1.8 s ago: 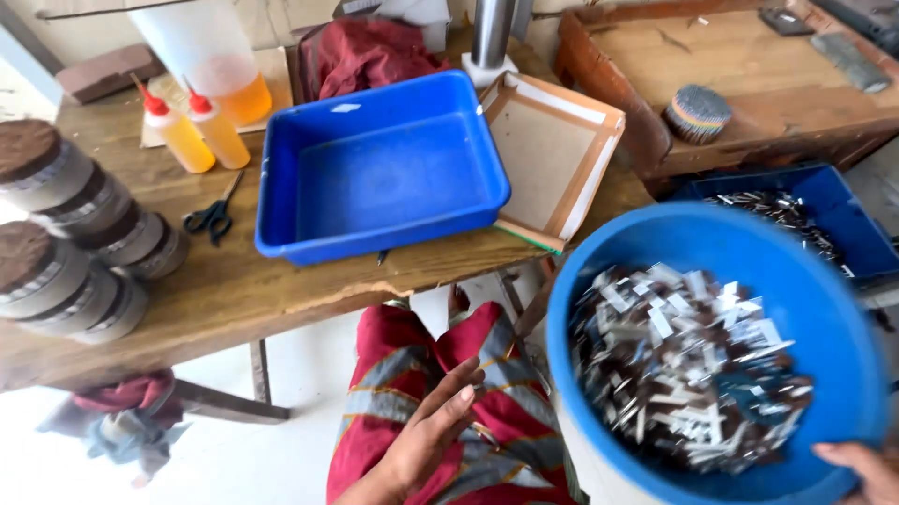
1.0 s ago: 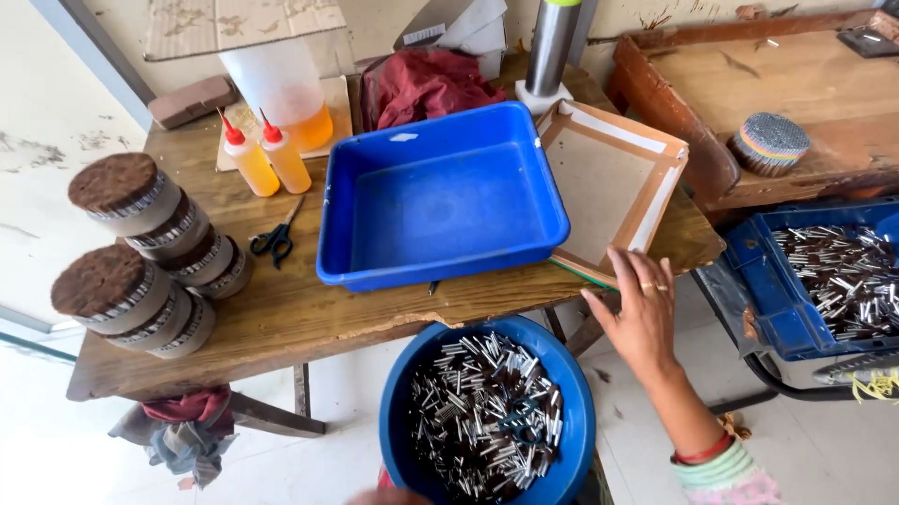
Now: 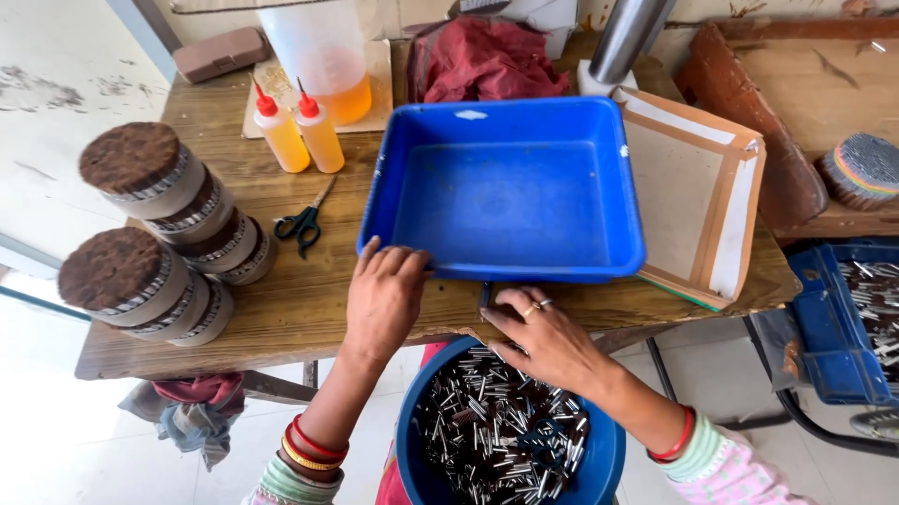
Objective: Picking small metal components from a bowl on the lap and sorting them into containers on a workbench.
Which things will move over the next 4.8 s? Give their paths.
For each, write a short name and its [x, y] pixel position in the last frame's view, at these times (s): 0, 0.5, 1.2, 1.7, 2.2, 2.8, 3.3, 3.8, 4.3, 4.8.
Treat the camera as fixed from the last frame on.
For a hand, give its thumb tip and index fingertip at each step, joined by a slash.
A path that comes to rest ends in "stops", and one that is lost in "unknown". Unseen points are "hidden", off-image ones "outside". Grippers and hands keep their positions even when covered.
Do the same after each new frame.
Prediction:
large teal-handled scissors: [486, 295] [522, 291] [521, 413] [529, 435] [515, 456] [511, 456] [516, 438] [483, 431] [482, 448] [503, 459]
left hand: [429, 275]/[431, 256] [510, 350]/[511, 314] [329, 387]/[353, 395] [462, 376]/[472, 361] [421, 367]/[416, 358] [456, 390]/[459, 376] [402, 346]/[407, 350] [454, 357]/[457, 367] [460, 362]/[467, 364] [445, 381]/[444, 359]
right hand: [495, 342]/[484, 308] [536, 324]/[520, 304] [500, 399]/[502, 392] [513, 395]/[501, 417] [503, 412]/[487, 426] [502, 414]/[482, 421] [506, 411]/[486, 407] [508, 405]/[490, 384] [497, 442]/[462, 408] [535, 445]/[479, 424]

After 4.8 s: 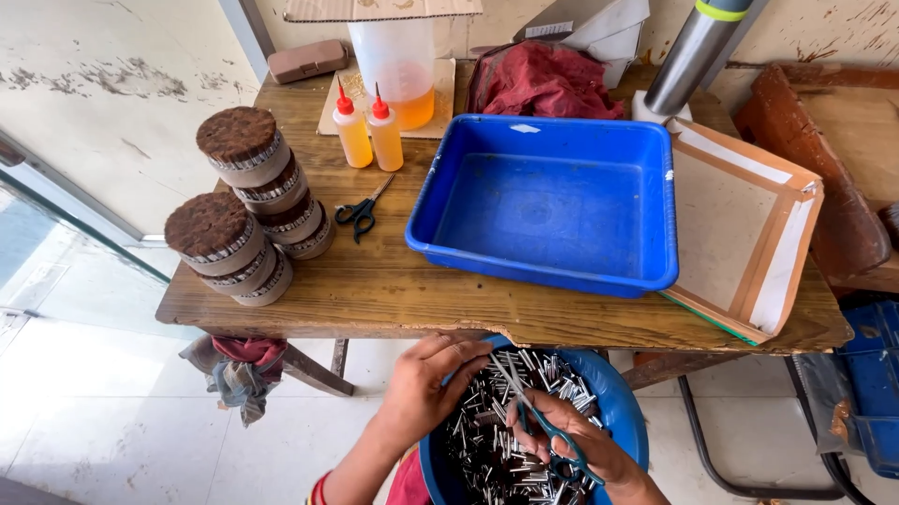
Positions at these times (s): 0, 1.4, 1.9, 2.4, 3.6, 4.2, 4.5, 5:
rectangular blue plastic tray: [546, 205] [546, 205] [546, 205] [565, 194] stops
large teal-handled scissors: [534, 414] [744, 291] stops
round honeycomb holder with brown bristles: [214, 234] [205, 216] [439, 334] [525, 375] [551, 419] [399, 295] [386, 258] [391, 264]
left hand: [480, 365]/[481, 345] [274, 220]/[199, 189] [398, 307]/[438, 296] [494, 337]/[533, 347] [530, 377]/[560, 373] [395, 252]/[410, 234] [411, 258]/[381, 207] [411, 251]/[406, 235]
right hand: [561, 438]/[508, 420] [696, 316]/[699, 296] [610, 289]/[616, 256] [646, 272]/[649, 243] [537, 438]/[546, 367] [413, 290]/[398, 244] [432, 322]/[424, 256] [501, 421]/[490, 389]

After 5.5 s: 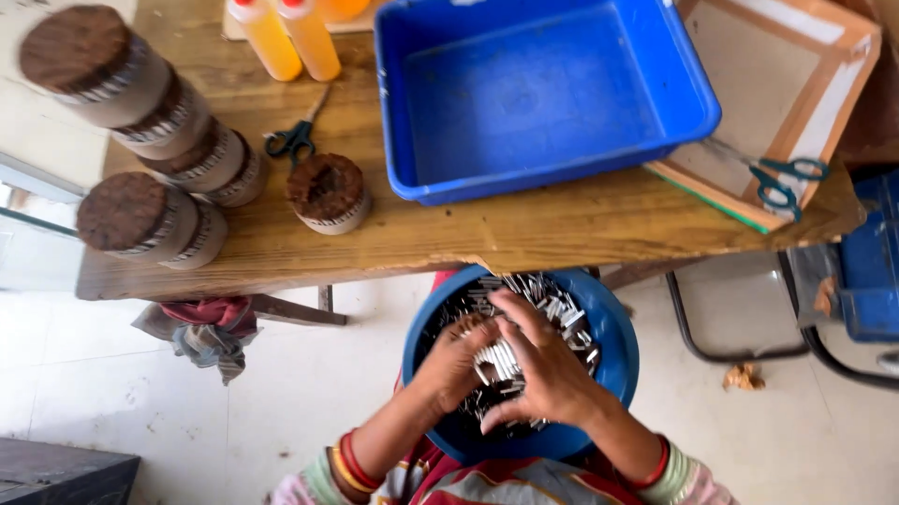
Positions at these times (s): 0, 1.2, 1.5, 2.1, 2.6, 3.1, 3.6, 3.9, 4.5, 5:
bunch of metal ferrules with brown bristles: [492, 355] [505, 360] [501, 344] [467, 353] [451, 353] [453, 339] [453, 342] [454, 345] [476, 346] [476, 352]
left hand: [489, 321]/[502, 321] [518, 355]/[516, 318] [523, 351]/[505, 294] [490, 356]/[489, 326] [472, 351]/[468, 322] [472, 341]/[468, 314] [472, 342]/[467, 316] [472, 344]/[466, 318] [494, 360]/[481, 302] [502, 362]/[494, 313]
right hand: [481, 418]/[496, 311] [501, 382]/[500, 310] [535, 336]/[530, 333] [560, 322]/[547, 331] [513, 404]/[514, 397] [520, 381]/[521, 375] [511, 414]/[508, 401] [511, 405]/[511, 395] [516, 343]/[501, 331] [530, 325]/[524, 326]

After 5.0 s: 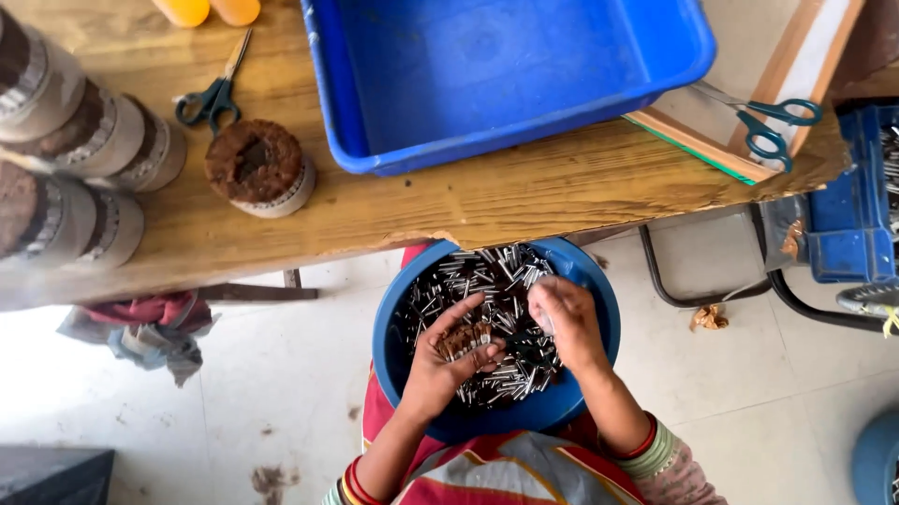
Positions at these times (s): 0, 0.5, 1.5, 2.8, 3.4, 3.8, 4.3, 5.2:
left hand: [493, 351]/[481, 297] [488, 348]/[482, 298] [489, 348]/[481, 307] [468, 338]/[466, 311] [487, 350]/[471, 297] [490, 351]/[479, 300] [487, 349]/[473, 294] [480, 342]/[469, 292]
right hand: [522, 306]/[515, 307] [526, 294]/[517, 299] [529, 293]/[519, 305] [567, 290]/[556, 278] [501, 327]/[484, 321] [505, 317]/[498, 323] [498, 319]/[490, 319] [495, 323]/[494, 329]

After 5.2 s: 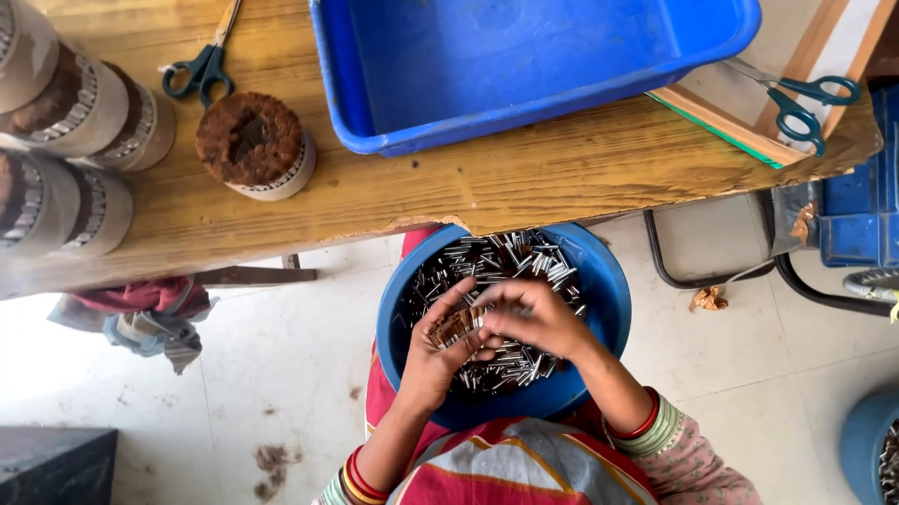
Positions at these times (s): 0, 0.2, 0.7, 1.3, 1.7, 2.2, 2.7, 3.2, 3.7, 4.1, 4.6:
left hand: [481, 334]/[470, 281] [482, 331]/[470, 282] [475, 332]/[462, 285] [482, 339]/[473, 282] [485, 342]/[473, 280] [465, 322]/[459, 291] [472, 332]/[466, 287] [470, 338]/[456, 275] [479, 339]/[467, 276] [461, 321]/[456, 287] [483, 334]/[470, 275]
right hand: [497, 313]/[495, 320] [487, 315]/[484, 316] [484, 304]/[479, 303] [517, 299]/[509, 300] [495, 312]/[487, 311] [511, 281]/[503, 290] [492, 279]/[492, 272] [494, 298]/[486, 298] [480, 310]/[475, 314] [510, 47]/outside [493, 306]/[488, 304]

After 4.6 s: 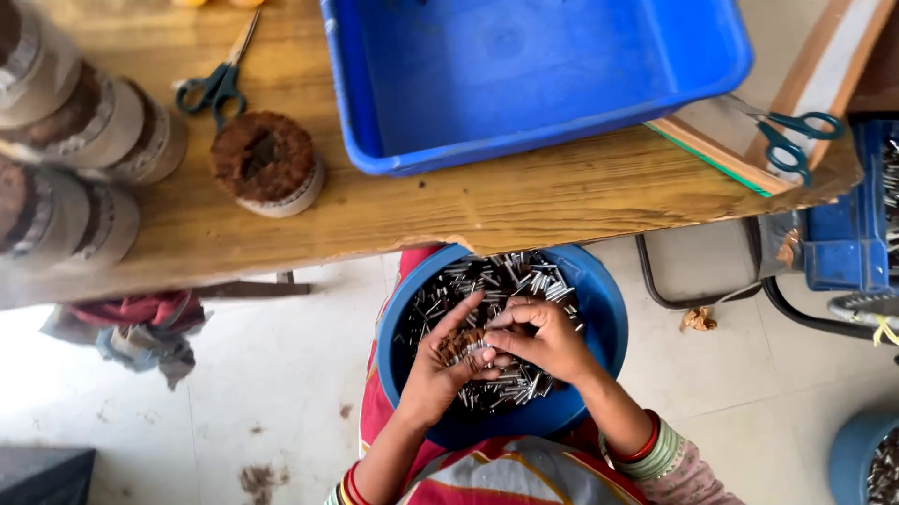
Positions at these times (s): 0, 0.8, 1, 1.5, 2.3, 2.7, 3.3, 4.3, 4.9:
right hand: [500, 325]/[495, 324] [497, 333]/[489, 331] [487, 341]/[480, 342] [490, 323]/[484, 322] [522, 299]/[518, 311] [507, 313]/[498, 318] [503, 311]/[499, 318] [506, 311]/[497, 314] [497, 322]/[492, 327]

